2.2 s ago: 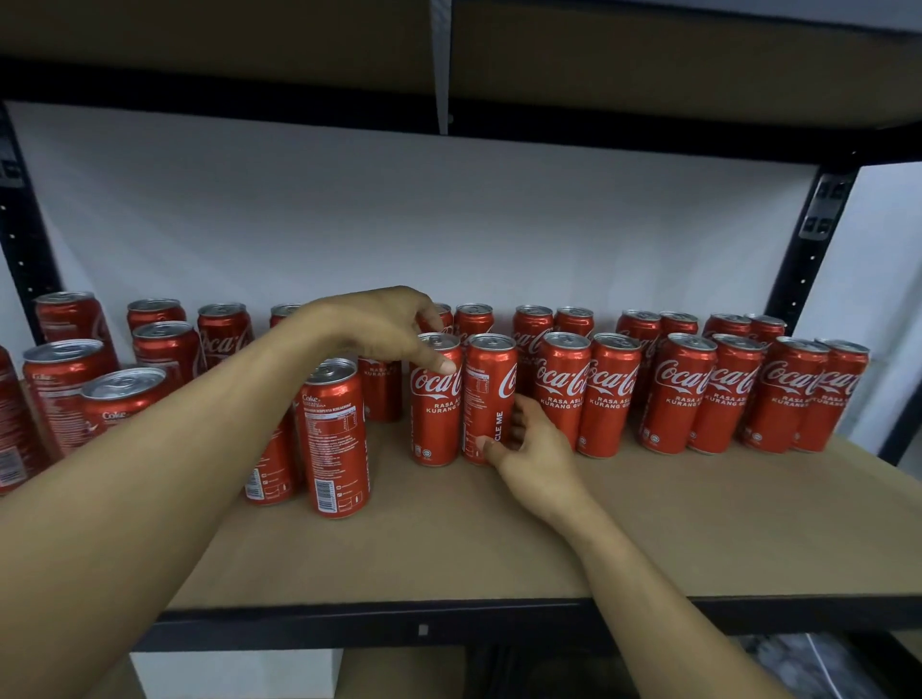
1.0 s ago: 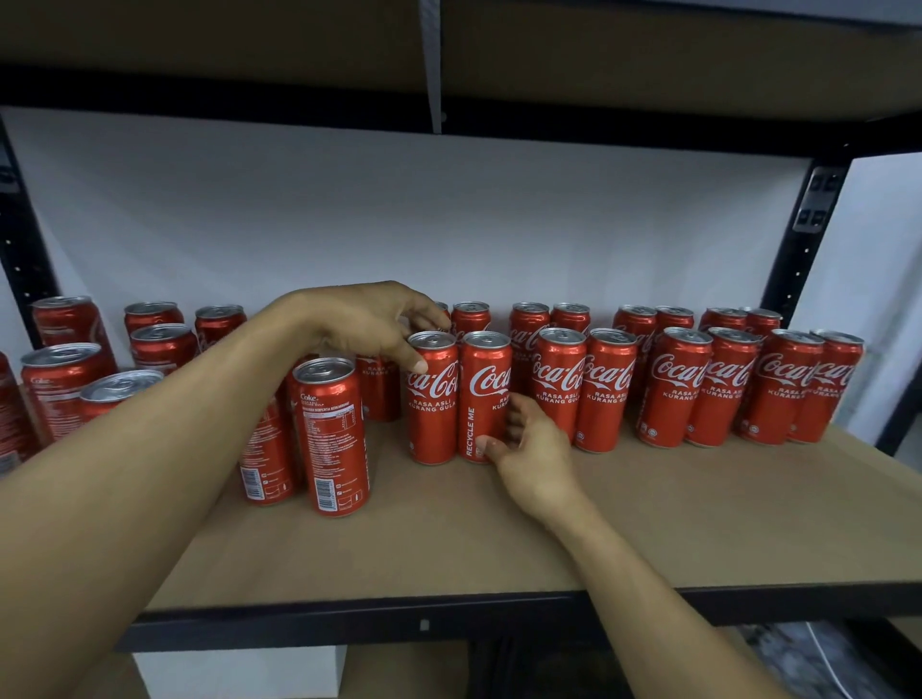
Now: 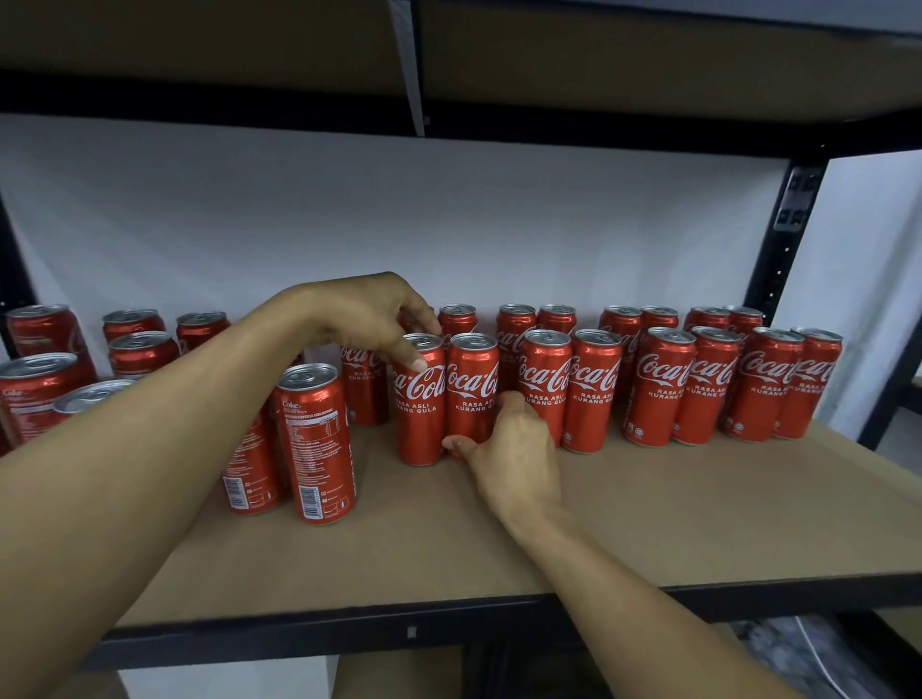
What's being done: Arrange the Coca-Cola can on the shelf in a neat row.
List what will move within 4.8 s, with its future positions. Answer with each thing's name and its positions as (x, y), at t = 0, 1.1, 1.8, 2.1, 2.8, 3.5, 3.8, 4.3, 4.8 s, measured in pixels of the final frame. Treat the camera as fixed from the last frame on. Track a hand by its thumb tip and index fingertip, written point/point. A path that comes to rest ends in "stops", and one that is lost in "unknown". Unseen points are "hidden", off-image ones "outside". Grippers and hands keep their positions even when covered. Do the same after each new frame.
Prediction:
red Coca-Cola can: (317, 444) (317, 444) (317, 444) (317, 444) (318, 446) (312, 443) (324, 447) (530, 447) (627, 437)
red Coca-Cola can: (252, 461) (252, 461) (252, 461) (252, 461) (252, 461) (241, 437) (242, 439) (243, 437) (250, 438)
left hand: (426, 363)/(443, 330) (415, 354)/(426, 326) (424, 359)/(425, 333) (424, 360)/(426, 332) (346, 390)/(343, 352) (254, 389)/(275, 344) (250, 396)/(275, 344) (244, 415)/(279, 349) (249, 428)/(294, 361)
right hand: (446, 438)/(495, 407) (482, 361)/(488, 318) (473, 367)/(449, 335) (472, 365)/(448, 331) (439, 357)/(422, 339) (297, 411)/(267, 358) (309, 417)/(277, 366) (541, 420)/(500, 366) (625, 406)/(607, 342)

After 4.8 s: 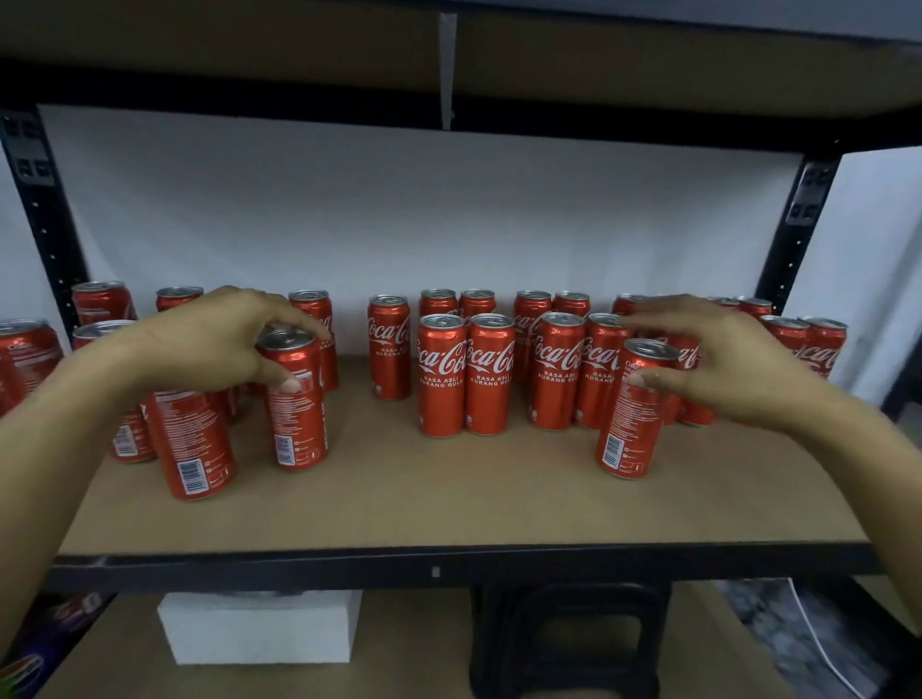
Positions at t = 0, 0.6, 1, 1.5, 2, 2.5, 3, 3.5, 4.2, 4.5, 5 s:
red Coca-Cola can: (635, 409) (609, 427) stops
red Coca-Cola can: (294, 399) (486, 412) (499, 405) stops
red Coca-Cola can: (190, 428) (190, 428) (190, 428) (190, 413) (237, 401) (205, 395) stops
red Coca-Cola can: (314, 334) (314, 334) (314, 334) (314, 334) (314, 334) (314, 334) (314, 334) (309, 336) (323, 333) (325, 332) (346, 331)
left hand: (296, 388)/(334, 330) (512, 394)/(517, 331) (433, 396)/(416, 346) (239, 444)/(156, 401) (262, 437)/(217, 385) (241, 437)/(188, 386) (299, 292)/(295, 257) (323, 309)/(314, 274) (330, 313)/(348, 284) (337, 313)/(348, 287) (349, 312)/(365, 283)
right hand: (634, 378)/(620, 320) (530, 506)/(521, 457) (531, 505)/(522, 466) (417, 534)/(412, 492) (321, 495)/(316, 449) (382, 305)/(347, 286) (394, 328)/(366, 310) (393, 316)/(367, 301) (395, 305)/(371, 282) stops

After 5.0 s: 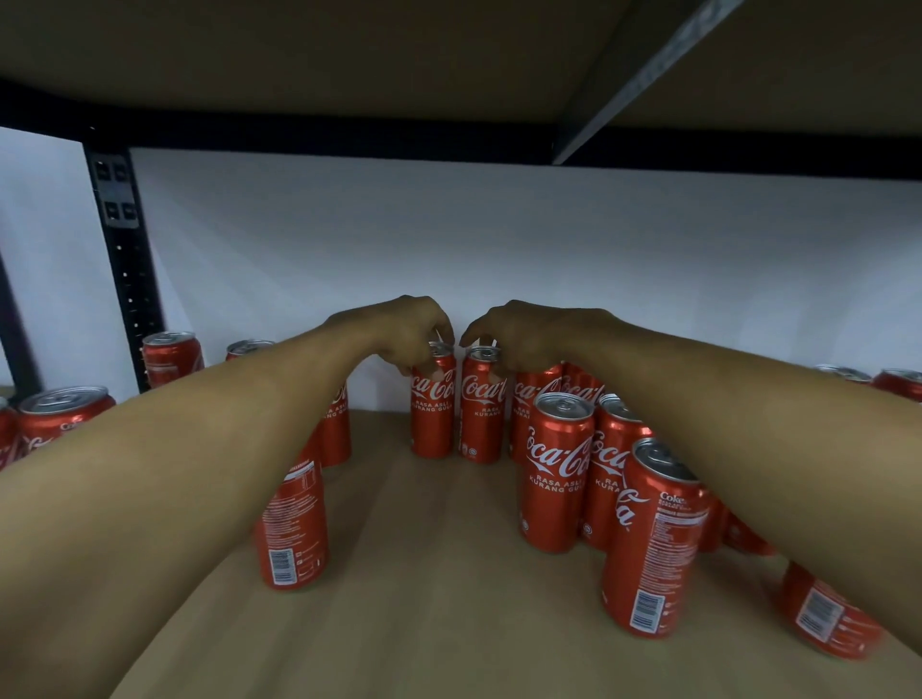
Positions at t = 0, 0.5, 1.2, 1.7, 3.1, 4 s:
red Coca-Cola can: (483, 406) (476, 405) (475, 406) (473, 405) (472, 406) (487, 432)
red Coca-Cola can: (432, 402) (426, 402) (427, 402) (423, 403) (422, 404) (408, 485)
left hand: (434, 377)/(451, 340) (422, 373)/(449, 338) (422, 370)/(445, 336) (425, 371)/(445, 336) (432, 374)/(441, 334) (328, 507)/(274, 399)
right hand: (494, 371)/(460, 337) (490, 372)/(458, 342) (477, 373)/(466, 343) (473, 372)/(459, 342) (476, 371)/(460, 341) (632, 453)/(603, 399)

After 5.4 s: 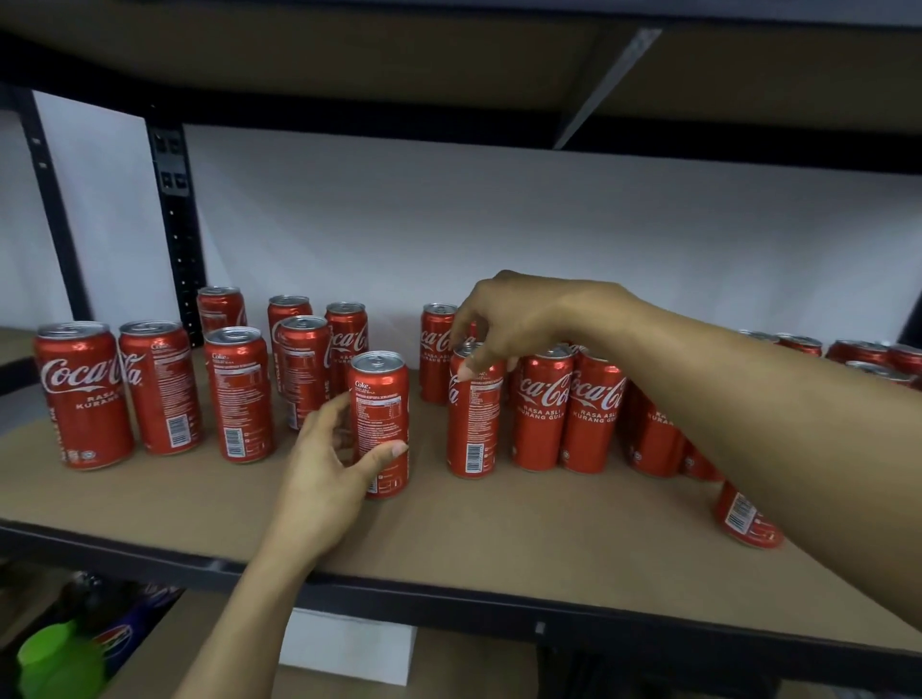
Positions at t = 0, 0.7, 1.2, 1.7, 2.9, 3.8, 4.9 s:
red Coca-Cola can: (474, 412) (471, 395) stops
red Coca-Cola can: (379, 424) (415, 392) (427, 393) stops
left hand: (401, 444)/(354, 386) (429, 412)/(409, 371) (464, 393)/(411, 363) (428, 397)/(426, 357) (433, 396)/(424, 364) (433, 440)/(421, 396) (431, 437)/(421, 392)
right hand: (459, 373)/(449, 342) (453, 361)/(451, 326) (480, 362)/(460, 323) (492, 365)/(456, 328) (476, 356)/(470, 322) (487, 358)/(459, 329) (477, 351)/(464, 324)

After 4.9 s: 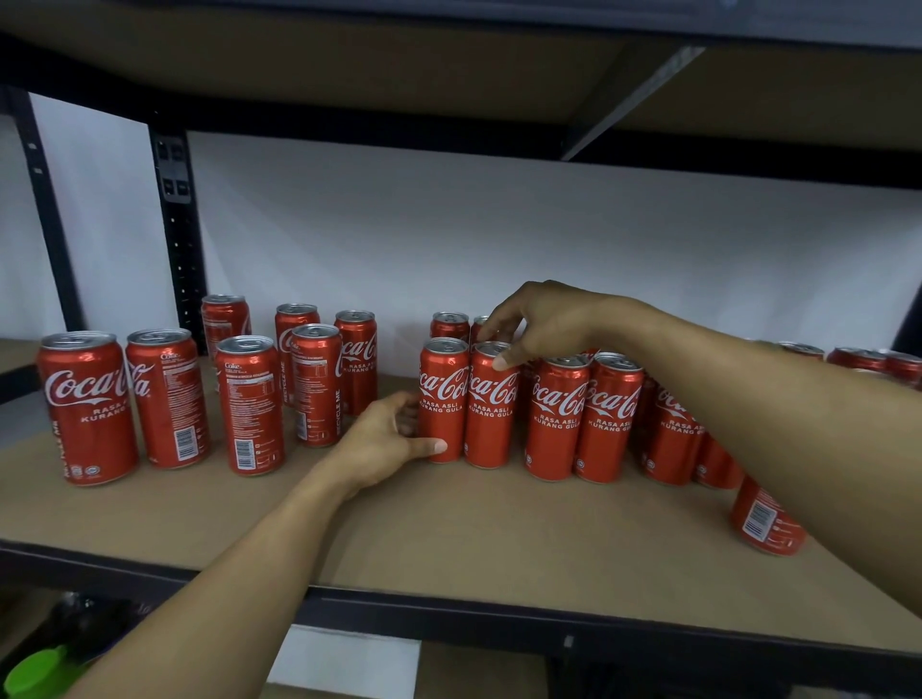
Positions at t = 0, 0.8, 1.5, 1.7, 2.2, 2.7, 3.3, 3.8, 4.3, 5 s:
red Coca-Cola can: (771, 516) (771, 516) (771, 516) (771, 516) (771, 516) (771, 516) (775, 468) (512, 464) (355, 418) (363, 419)
left hand: (445, 447)/(433, 401) (444, 449)/(433, 404) (484, 537)/(451, 476) (499, 542)/(463, 491) (506, 547)/(465, 495) (490, 540)/(456, 496) (462, 541)/(450, 500) (330, 522)/(340, 483) (278, 517)/(295, 480) (267, 373)/(286, 330)
right hand: (494, 361)/(479, 333) (492, 362)/(481, 332) (600, 507)/(594, 436) (635, 569)/(627, 506) (654, 563)/(638, 512) (690, 545)/(685, 502) (713, 494)/(772, 466) (463, 501)/(520, 449) (311, 458)/(371, 402) (331, 473)/(382, 412)

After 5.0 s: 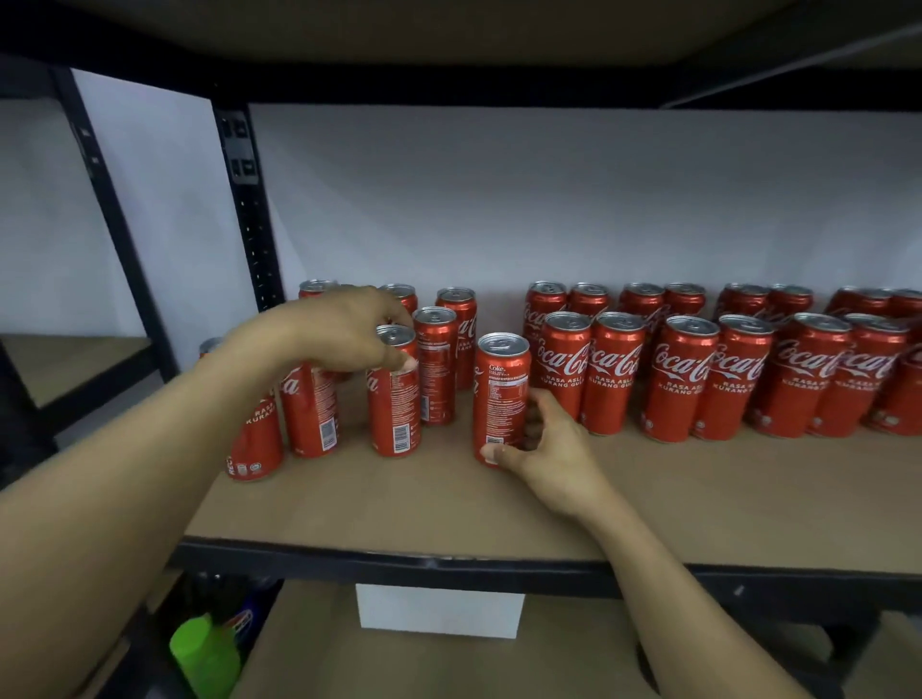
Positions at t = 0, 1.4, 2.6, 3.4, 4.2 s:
red Coca-Cola can: (500, 399) (508, 396) (487, 406) (497, 400) (482, 365)
red Coca-Cola can: (393, 392) (337, 360) stops
red Coca-Cola can: (435, 366) (436, 366) (166, 447) (174, 425) (174, 425)
left hand: (417, 364)/(414, 317) (463, 341)/(420, 303) (218, 490)/(134, 443) (430, 473)/(422, 427) (439, 463)/(440, 426)
right hand: (479, 453)/(510, 390) (490, 446)/(521, 386) (475, 468)/(502, 399) (483, 450)/(518, 381) (494, 354)/(459, 303)

